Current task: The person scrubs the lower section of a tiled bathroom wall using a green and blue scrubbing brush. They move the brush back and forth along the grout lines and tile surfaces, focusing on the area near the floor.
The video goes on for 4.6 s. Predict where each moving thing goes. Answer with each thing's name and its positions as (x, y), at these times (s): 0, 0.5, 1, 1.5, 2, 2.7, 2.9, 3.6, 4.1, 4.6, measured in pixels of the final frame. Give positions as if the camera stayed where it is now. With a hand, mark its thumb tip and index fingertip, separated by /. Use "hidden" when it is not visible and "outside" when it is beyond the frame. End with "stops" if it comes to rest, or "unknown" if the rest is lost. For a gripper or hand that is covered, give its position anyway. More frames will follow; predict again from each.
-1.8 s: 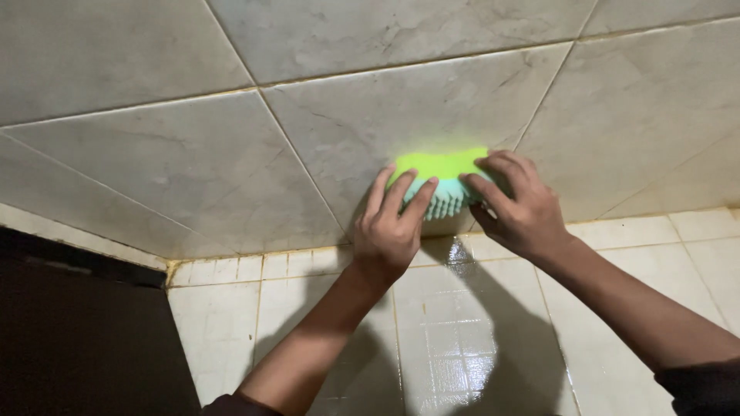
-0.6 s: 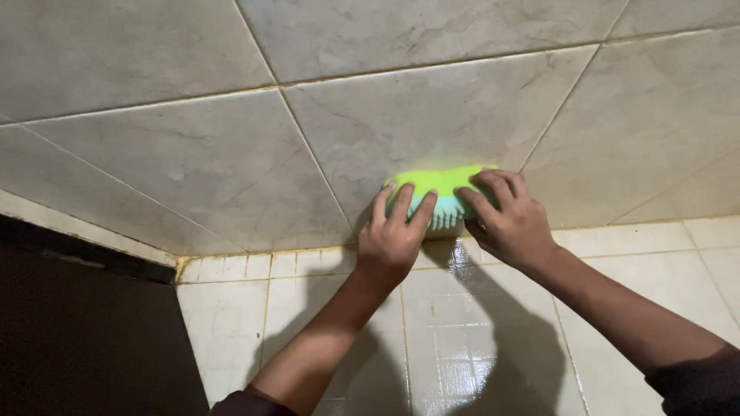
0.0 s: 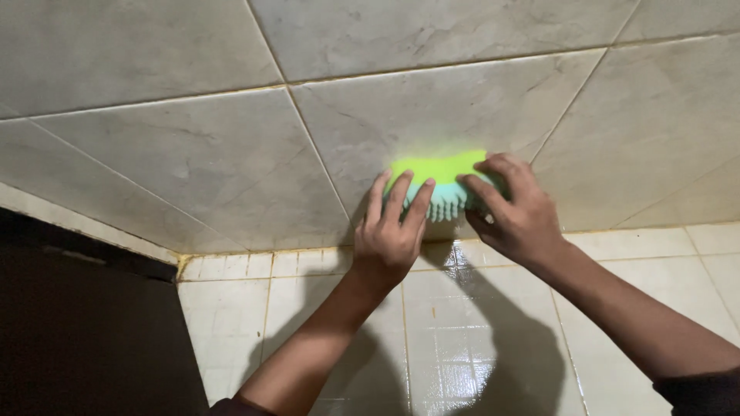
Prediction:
green and blue scrubbing sponge: (444, 184) (439, 125) (391, 124) (370, 164) (362, 182) (337, 137) (336, 140) (326, 210) (343, 229) (366, 230)
left hand: (422, 214)/(431, 180) (405, 164)/(414, 126) (358, 169)/(355, 125) (349, 202)/(347, 162) (343, 217)/(338, 180) (315, 182)/(293, 130) (332, 193)/(298, 136) (324, 247)/(307, 213) (325, 253)/(327, 229) (336, 255)/(353, 226)
right hand: (472, 207)/(463, 177) (479, 151)/(477, 115) (434, 156)/(423, 122) (410, 191)/(387, 163) (398, 202)/(378, 176) (393, 185)/(351, 142) (391, 187)/(350, 145) (354, 229)/(335, 210) (372, 245)/(358, 222) (397, 243)/(388, 224)

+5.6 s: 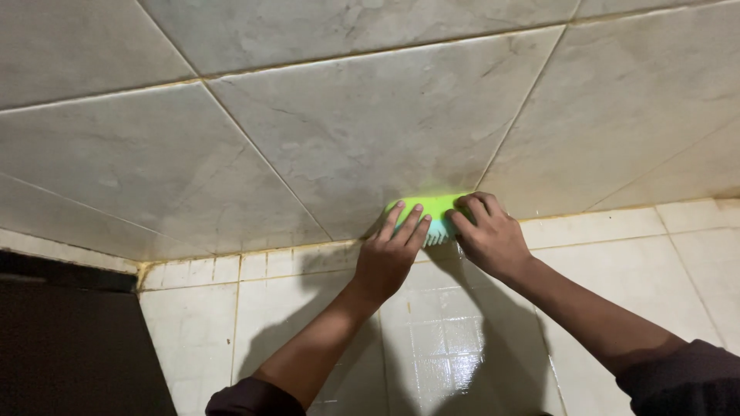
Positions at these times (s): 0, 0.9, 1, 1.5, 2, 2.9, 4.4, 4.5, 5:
green and blue scrubbing sponge: (434, 216) (426, 223) (426, 224) (428, 225) (438, 225) (479, 222) (507, 174) (508, 174) (495, 193)
left hand: (410, 238)/(425, 216) (403, 245)/(414, 220) (403, 246)/(412, 221) (402, 246)/(415, 222) (412, 246)/(426, 223) (453, 242)/(466, 223) (470, 213)/(491, 179) (470, 212)/(493, 179) (469, 225)/(488, 193)
right hand: (460, 230)/(451, 213) (453, 234)/(442, 219) (452, 236)/(441, 221) (455, 238)/(444, 223) (465, 237)/(457, 221) (499, 236)/(498, 219) (541, 193)/(524, 176) (543, 196)/(523, 175) (519, 219)/(509, 195)

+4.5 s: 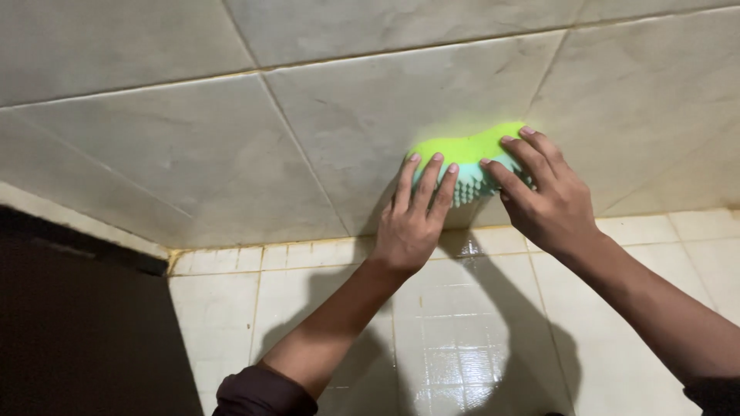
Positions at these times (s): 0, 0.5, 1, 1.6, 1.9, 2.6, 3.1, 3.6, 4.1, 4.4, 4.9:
green and blue scrubbing sponge: (472, 162) (468, 182) (465, 202) (453, 215) (431, 226) (412, 235) (437, 239) (470, 232) (457, 222) (430, 219) (406, 203)
left hand: (441, 200)/(455, 165) (444, 213)/(457, 181) (438, 225)/(456, 203) (425, 247)/(444, 219) (414, 260)/(423, 228) (411, 276)/(404, 236) (432, 284)/(430, 243) (457, 280)/(463, 241) (434, 247)/(447, 218) (400, 244)/(419, 213) (377, 233)/(394, 200)
right hand: (510, 182)/(484, 161) (494, 207)/(481, 183) (490, 228)/(479, 200) (475, 234)/(469, 213) (456, 244)/(447, 224) (437, 253)/(427, 234) (465, 254)/(457, 236) (495, 251)/(492, 230) (478, 236)/(478, 220) (455, 236)/(447, 218) (446, 224)/(422, 203)

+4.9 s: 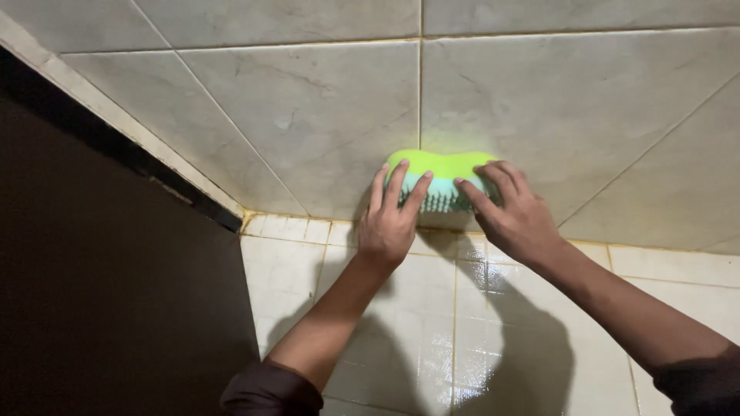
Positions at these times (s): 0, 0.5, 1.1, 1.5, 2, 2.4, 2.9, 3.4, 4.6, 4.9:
green and blue scrubbing sponge: (443, 180) (462, 116) (481, 129) (480, 133) (472, 138) (434, 144) (432, 151) (445, 163) (451, 168) (447, 169)
left hand: (409, 206)/(432, 175) (421, 155)/(434, 109) (457, 174)/(462, 125) (448, 172)/(462, 131) (435, 174)/(454, 133) (403, 175)/(414, 134) (411, 183)/(415, 142) (426, 195)/(429, 158) (423, 193)/(435, 162) (419, 187)/(433, 162)
right hand: (479, 207)/(459, 181) (501, 162)/(477, 116) (513, 166)/(492, 127) (511, 169)/(495, 134) (501, 171)/(482, 139) (461, 175)/(445, 148) (463, 181)/(443, 156) (473, 189)/(455, 165) (479, 198)/(469, 160) (474, 200)/(467, 164)

